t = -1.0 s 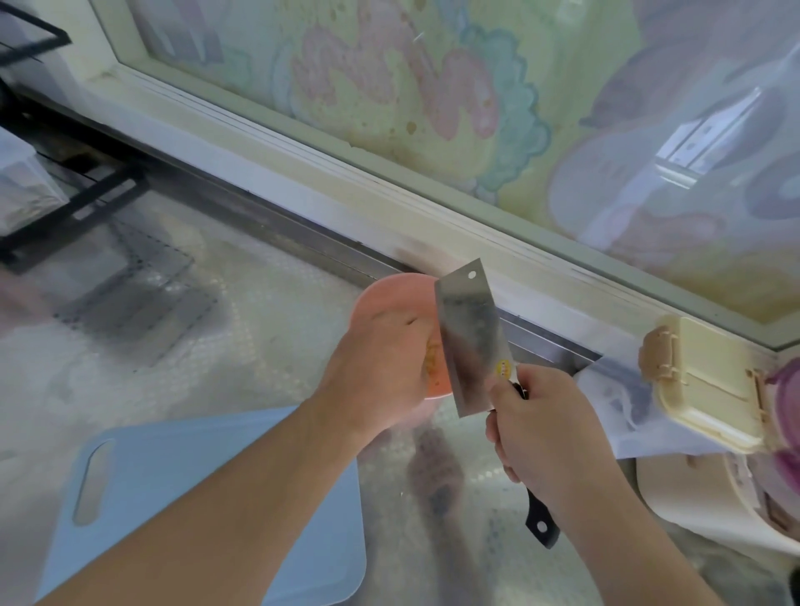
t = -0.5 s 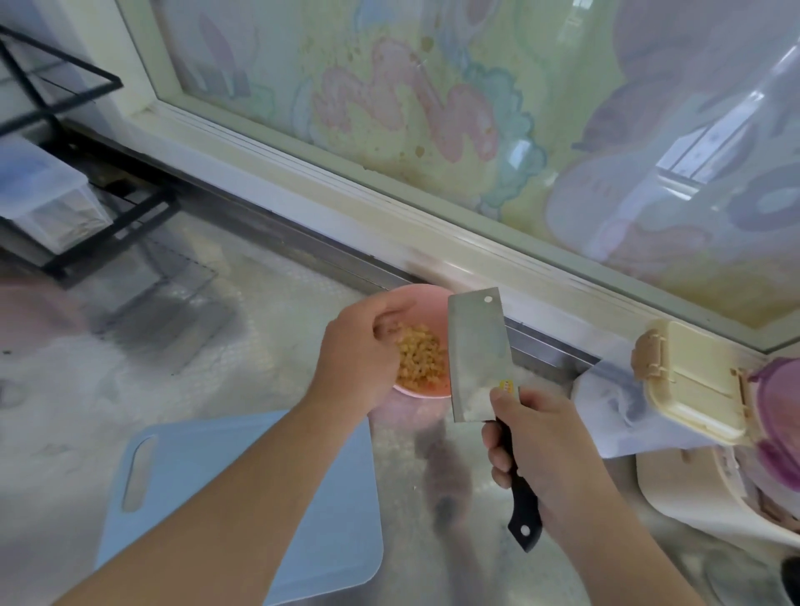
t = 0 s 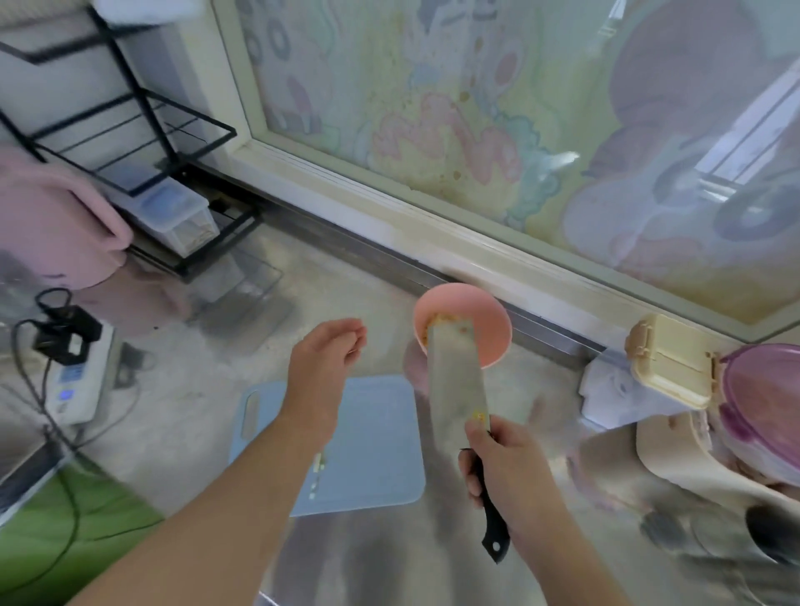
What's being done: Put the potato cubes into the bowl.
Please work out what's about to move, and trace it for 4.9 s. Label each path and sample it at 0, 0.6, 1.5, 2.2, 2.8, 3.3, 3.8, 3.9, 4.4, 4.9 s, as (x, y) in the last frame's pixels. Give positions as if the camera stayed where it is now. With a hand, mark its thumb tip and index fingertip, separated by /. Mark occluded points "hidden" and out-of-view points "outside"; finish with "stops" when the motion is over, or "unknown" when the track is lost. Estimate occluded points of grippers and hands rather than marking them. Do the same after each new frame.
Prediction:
steel cleaver with black handle: (460, 412) (371, 485) (332, 502) (330, 503) (328, 503) (338, 498) (444, 372) (481, 337) (507, 326) (506, 331)
small bunch of potato cubes: (319, 465) (319, 465) (309, 459) (308, 461) (310, 463) (320, 453) (426, 328) (459, 300) hidden hidden
left hand: (351, 340)/(362, 327) (305, 463)/(320, 432) (287, 462)/(297, 436) (270, 508)/(283, 456) (294, 508)/(292, 444) (273, 449)/(288, 427) (363, 334)/(376, 325) (405, 305)/(414, 299) (478, 325)/(484, 328) (474, 329)/(478, 327)
right hand: (472, 424)/(462, 451) (383, 499)/(375, 521) (341, 522)/(330, 541) (341, 526)/(325, 538) (335, 527)/(324, 543) (348, 517)/(338, 538) (456, 389)/(444, 419) (492, 359)/(481, 377) (522, 340)/(520, 359) (523, 342)/(520, 363)

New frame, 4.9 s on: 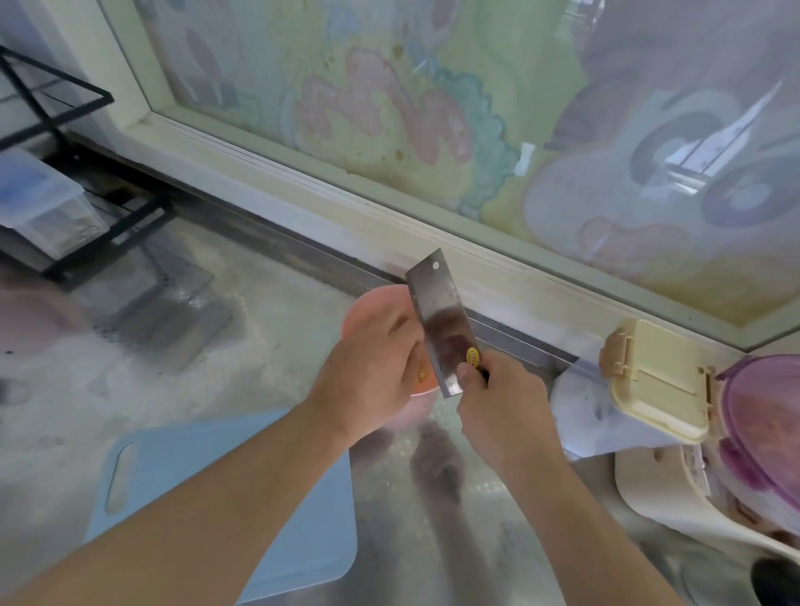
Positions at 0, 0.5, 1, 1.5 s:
steel cleaver with black handle: (450, 347) (456, 356) (437, 408) (314, 506)
left hand: (411, 345)/(417, 341) (399, 370)/(427, 349) (286, 403)/(286, 375) (260, 494)/(244, 443)
right hand: (471, 361)/(467, 389) (479, 371)/(480, 401) (459, 421)/(461, 457) (340, 511)/(337, 548)

